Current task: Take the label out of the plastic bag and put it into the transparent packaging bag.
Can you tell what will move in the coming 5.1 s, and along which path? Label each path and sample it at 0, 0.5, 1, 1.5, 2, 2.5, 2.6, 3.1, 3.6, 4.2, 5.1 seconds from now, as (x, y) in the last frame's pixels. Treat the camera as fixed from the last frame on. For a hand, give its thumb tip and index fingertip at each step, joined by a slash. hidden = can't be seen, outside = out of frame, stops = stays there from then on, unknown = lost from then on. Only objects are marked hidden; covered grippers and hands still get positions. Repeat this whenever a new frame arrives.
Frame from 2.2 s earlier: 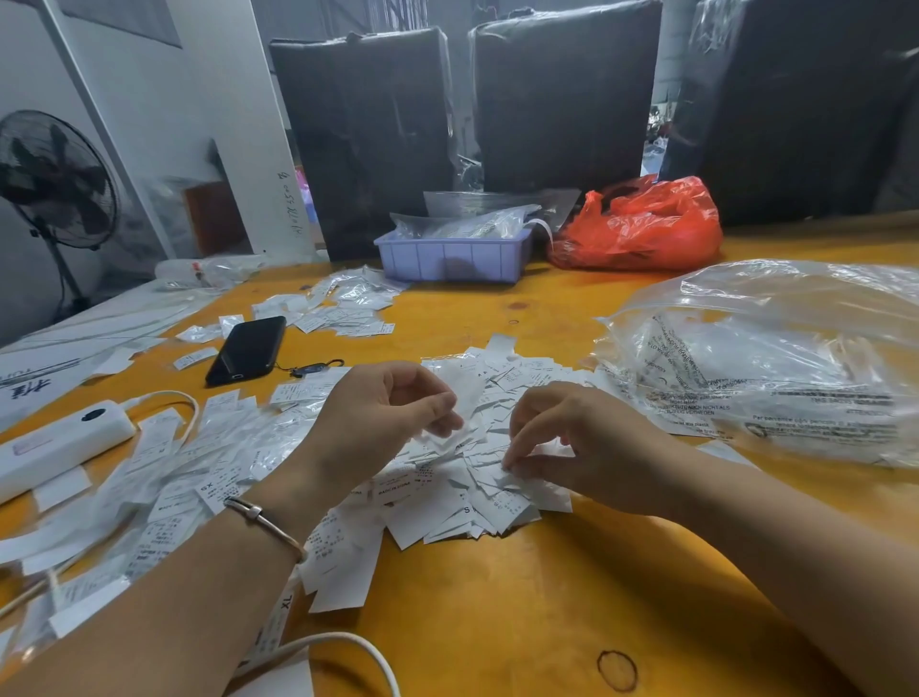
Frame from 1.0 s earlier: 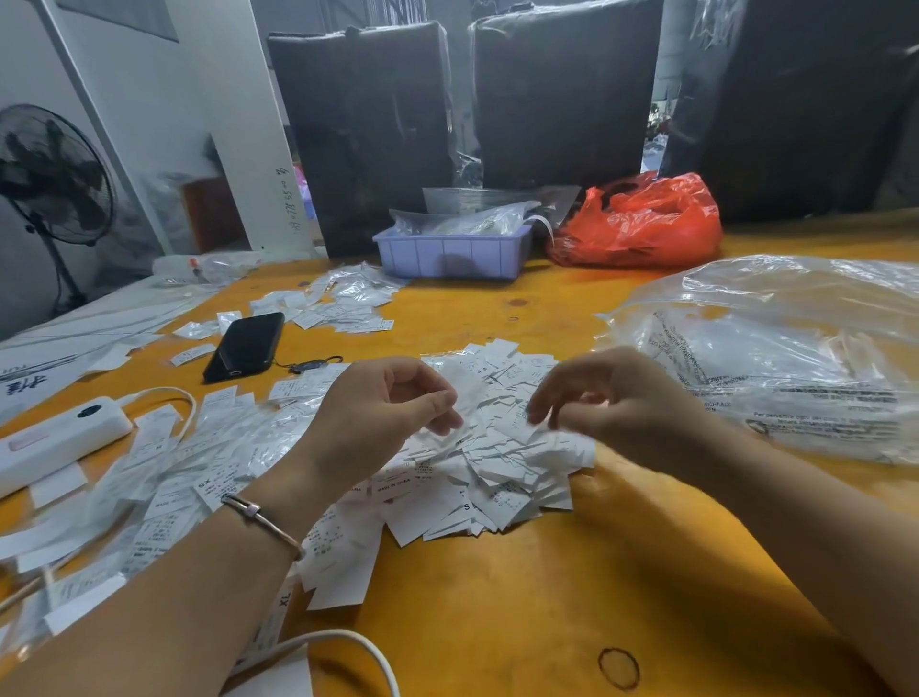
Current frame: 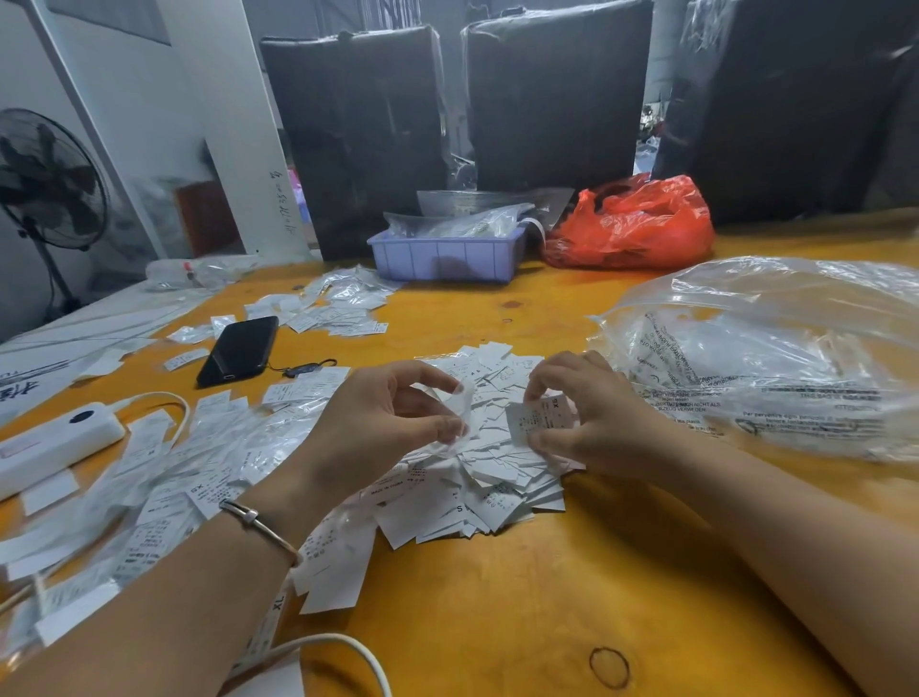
white XL size label: (541, 418) (559, 354) (552, 353) (538, 361) (538, 368) (527, 395) (520, 404) (483, 408) (454, 439) (459, 444) (347, 456)
small transparent packaging bag: (451, 404) (474, 411) (482, 414) (484, 416) (482, 417) (479, 423) (478, 425) (471, 421) (454, 439) (459, 441) (348, 457)
left hand: (462, 429)/(461, 390) (461, 408)/(470, 414) (479, 425)/(474, 420) (483, 424)/(478, 418) (483, 423)/(478, 419) (480, 417)/(480, 420) (482, 416)/(483, 423) (480, 410)/(481, 409) (478, 412)/(476, 408) (478, 415)/(487, 407) (332, 415)/(371, 424)
right hand: (527, 431)/(523, 404) (555, 368)/(566, 336) (548, 350)/(547, 324) (528, 364)/(530, 331) (525, 369)/(528, 340) (521, 387)/(509, 374) (513, 399)/(502, 370) (509, 396)/(513, 393) (490, 416)/(475, 409) (497, 410)/(489, 376) (700, 372)/(690, 372)

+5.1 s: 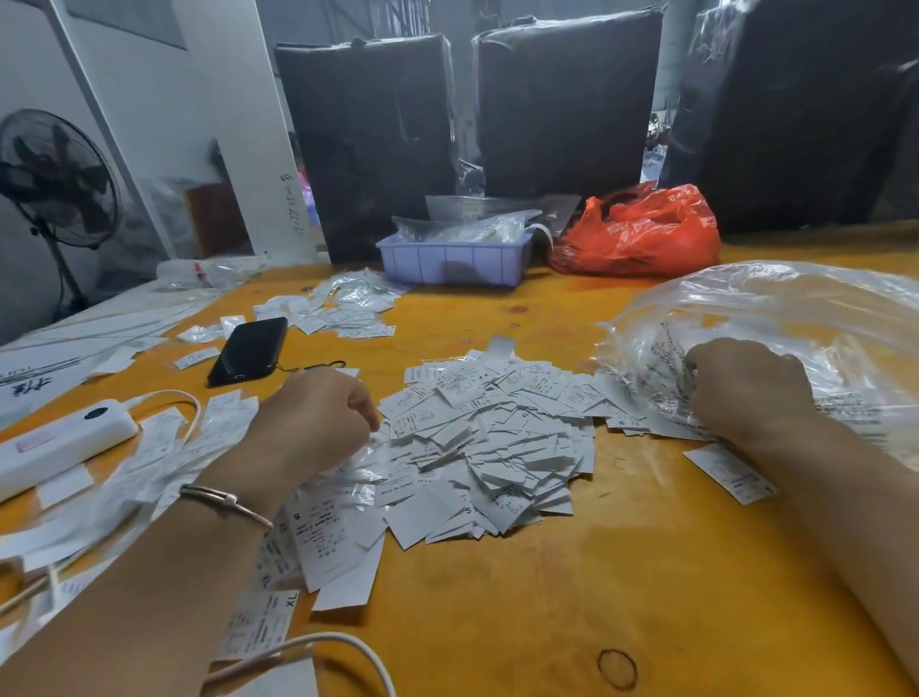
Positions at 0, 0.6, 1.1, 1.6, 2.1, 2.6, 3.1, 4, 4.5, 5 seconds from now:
white S size label: hidden hidden hidden hidden (467, 486) (487, 411) (531, 373) (495, 417) (537, 342) (518, 358)
small transparent packaging bag: hidden (600, 357) (498, 424) (452, 413) (448, 412) (438, 415) (458, 425) (485, 398) (477, 424) (478, 432)
left hand: (342, 416)/(380, 426) (446, 409)/(460, 394) (484, 427)/(481, 427) (461, 400)/(441, 378) (460, 386)/(446, 401) (453, 385)/(433, 408) (476, 407)/(452, 420) (484, 391)/(490, 382) (480, 409)/(480, 396) (489, 420)/(482, 404)
right hand: (708, 380)/(697, 380) (605, 353)/(605, 355) (519, 428)/(524, 400) (437, 524)/(399, 479) (453, 505)/(442, 495) (512, 435)/(495, 400) (549, 374)/(519, 367) (506, 402)/(496, 408) (538, 354)/(563, 299) (531, 364)/(542, 296)

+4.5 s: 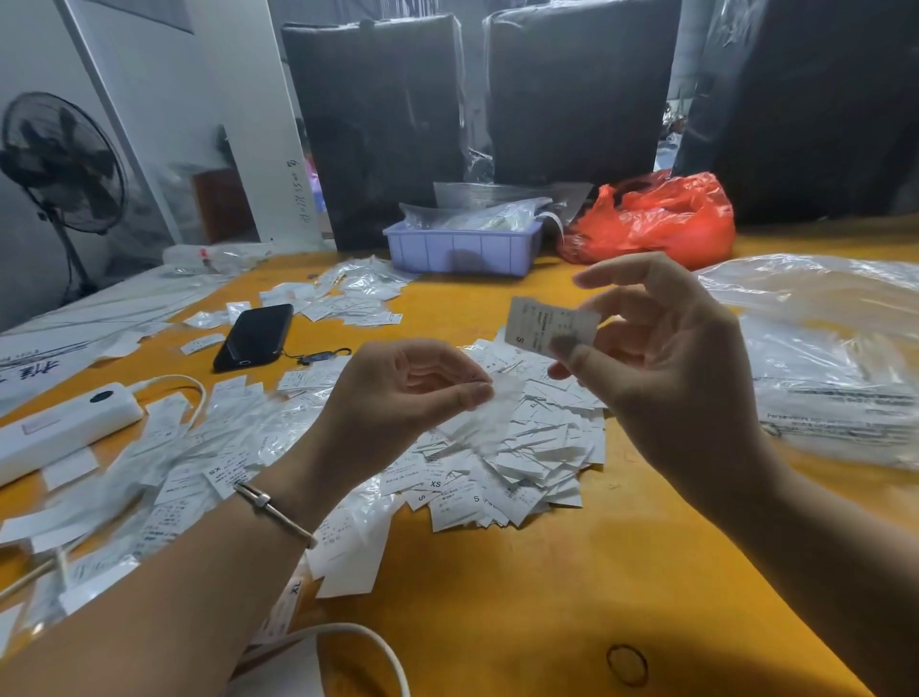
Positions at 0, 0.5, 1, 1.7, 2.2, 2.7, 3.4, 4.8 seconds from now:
white S size label: (550, 329) (530, 345) (527, 353) (514, 381) (564, 355) (529, 433) (541, 352) (514, 420)
small transparent packaging bag: (485, 412) (487, 420) (488, 425) (490, 421) (484, 413) (509, 430) (513, 430) (504, 428)
left hand: (490, 397)/(489, 383) (498, 408)/(491, 392) (500, 411)/(490, 396) (498, 412)/(497, 396) (489, 393)/(489, 384) (505, 421)/(506, 410) (504, 424)/(502, 410) (506, 419)/(508, 417)
right hand: (550, 341)/(578, 284) (543, 351)/(556, 280) (547, 354)/(541, 303) (539, 366)/(524, 349) (585, 345)/(547, 337) (514, 413)/(514, 420) (551, 340)/(549, 302) (520, 401)/(527, 376)

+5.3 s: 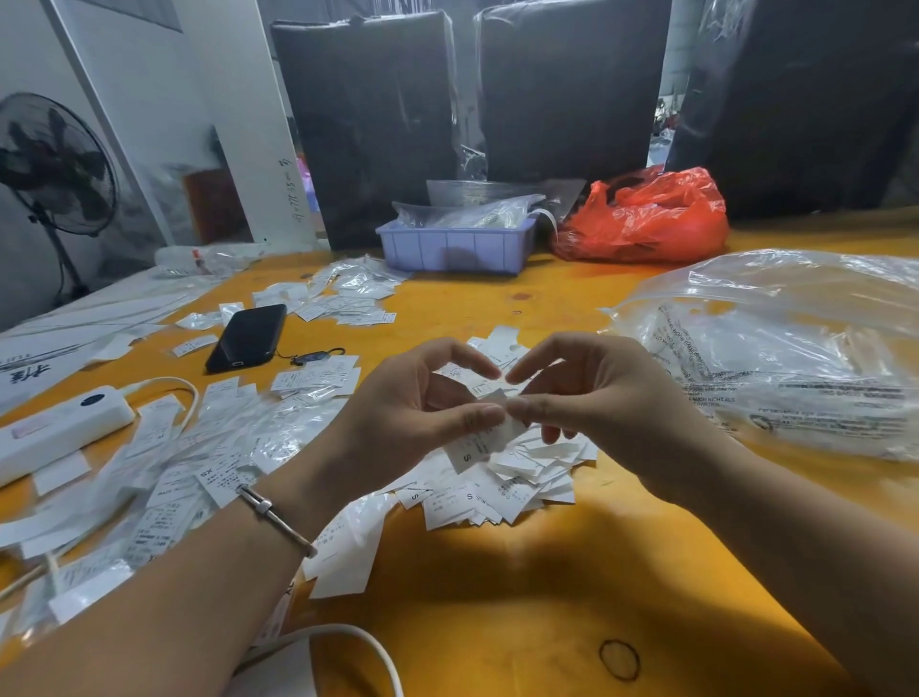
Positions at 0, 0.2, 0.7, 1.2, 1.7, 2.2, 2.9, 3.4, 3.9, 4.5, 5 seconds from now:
white S size label: (482, 433) (473, 439) (457, 426) (509, 446) (379, 426) (348, 430) hidden hidden hidden hidden hidden
small transparent packaging bag: (482, 433) (473, 439) (457, 426) (508, 443) (379, 426) (349, 433) hidden hidden hidden hidden hidden
small transparent packaging bag: hidden hidden hidden hidden hidden hidden hidden hidden (623, 349) (507, 431) (449, 379)
left hand: (500, 416)/(497, 378) (498, 410)/(495, 369) (484, 388)/(484, 380) (496, 415)/(487, 413) (378, 385)/(398, 387) (325, 389)/(350, 382) (427, 394)/(433, 395) (428, 395)/(435, 395) (436, 395)/(443, 395) (486, 442)/(496, 414) (447, 388)/(431, 382)
right hand: (507, 407)/(511, 389) (505, 412)/(492, 401) (485, 431)/(486, 390) (517, 399)/(509, 358) (596, 356)/(586, 348) (699, 364)/(689, 335) (715, 359)/(706, 351) (730, 356)/(721, 355) (638, 329)/(626, 331) (501, 403)/(515, 390) (511, 454)/(506, 423)

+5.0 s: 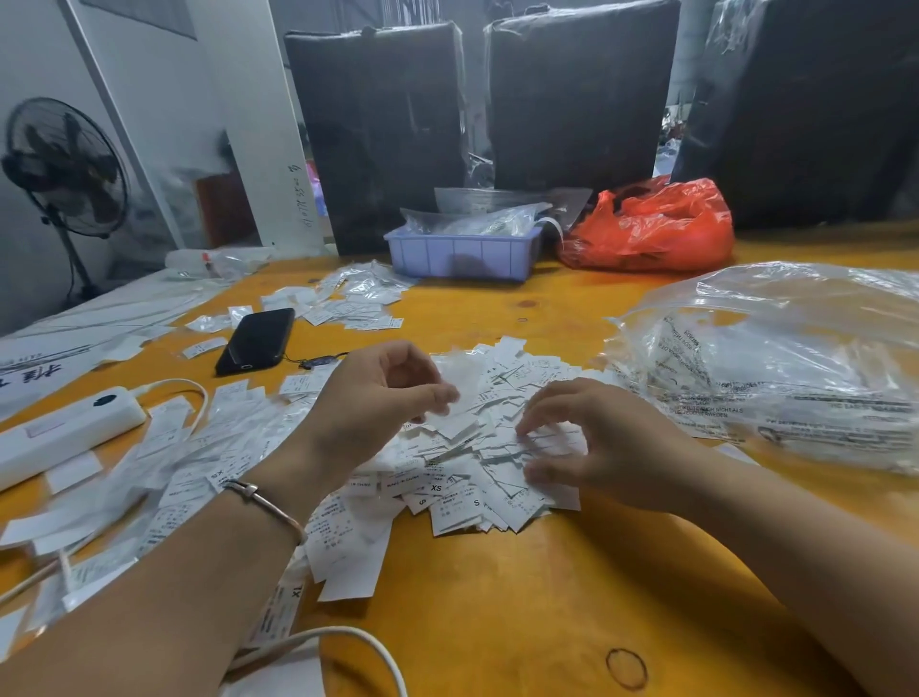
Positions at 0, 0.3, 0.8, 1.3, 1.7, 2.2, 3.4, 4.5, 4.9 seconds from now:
white printed label: hidden hidden (556, 437) (566, 412) (558, 370) (535, 353) (518, 412) (375, 411) (359, 453)
small transparent packaging bag: (457, 385) (463, 383) (466, 392) (471, 398) (488, 416) (495, 418) (494, 429) (375, 411) (359, 454)
left hand: (455, 395)/(439, 388) (457, 409)/(457, 377) (454, 396)/(462, 401) (460, 404)/(465, 405) (485, 432)/(477, 420) (494, 435)/(488, 419) (492, 421)/(499, 429) (390, 368)/(402, 388) (355, 416)/(375, 431)
right hand: (518, 461)/(512, 430) (563, 450)/(544, 435) (548, 415)/(545, 416) (570, 388)/(554, 363) (580, 358)/(590, 341) (557, 345)/(576, 322) (534, 400)/(533, 373) (568, 415)/(551, 381) (513, 487)/(517, 470)

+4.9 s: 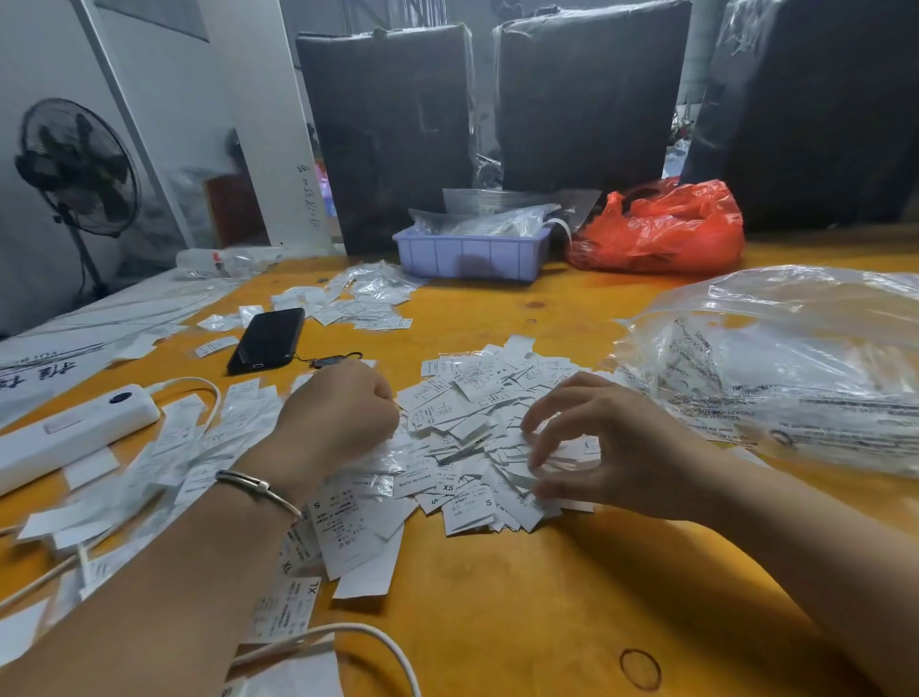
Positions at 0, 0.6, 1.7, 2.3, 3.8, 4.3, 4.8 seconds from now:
white M size label: (563, 460) (529, 449) (506, 443) (500, 441) (497, 343) (489, 391) (498, 387)
left hand: (367, 415)/(387, 431) (487, 427)/(494, 418) (495, 441)/(497, 439) (491, 437)/(493, 440) (481, 344)/(489, 342) (478, 391)/(480, 391) (494, 394)/(494, 391)
right hand: (525, 489)/(529, 471) (532, 442)/(537, 450) (585, 404)/(575, 401) (724, 368)/(706, 355) (708, 356)/(683, 344) (551, 372)/(552, 368) (528, 401)/(552, 355)

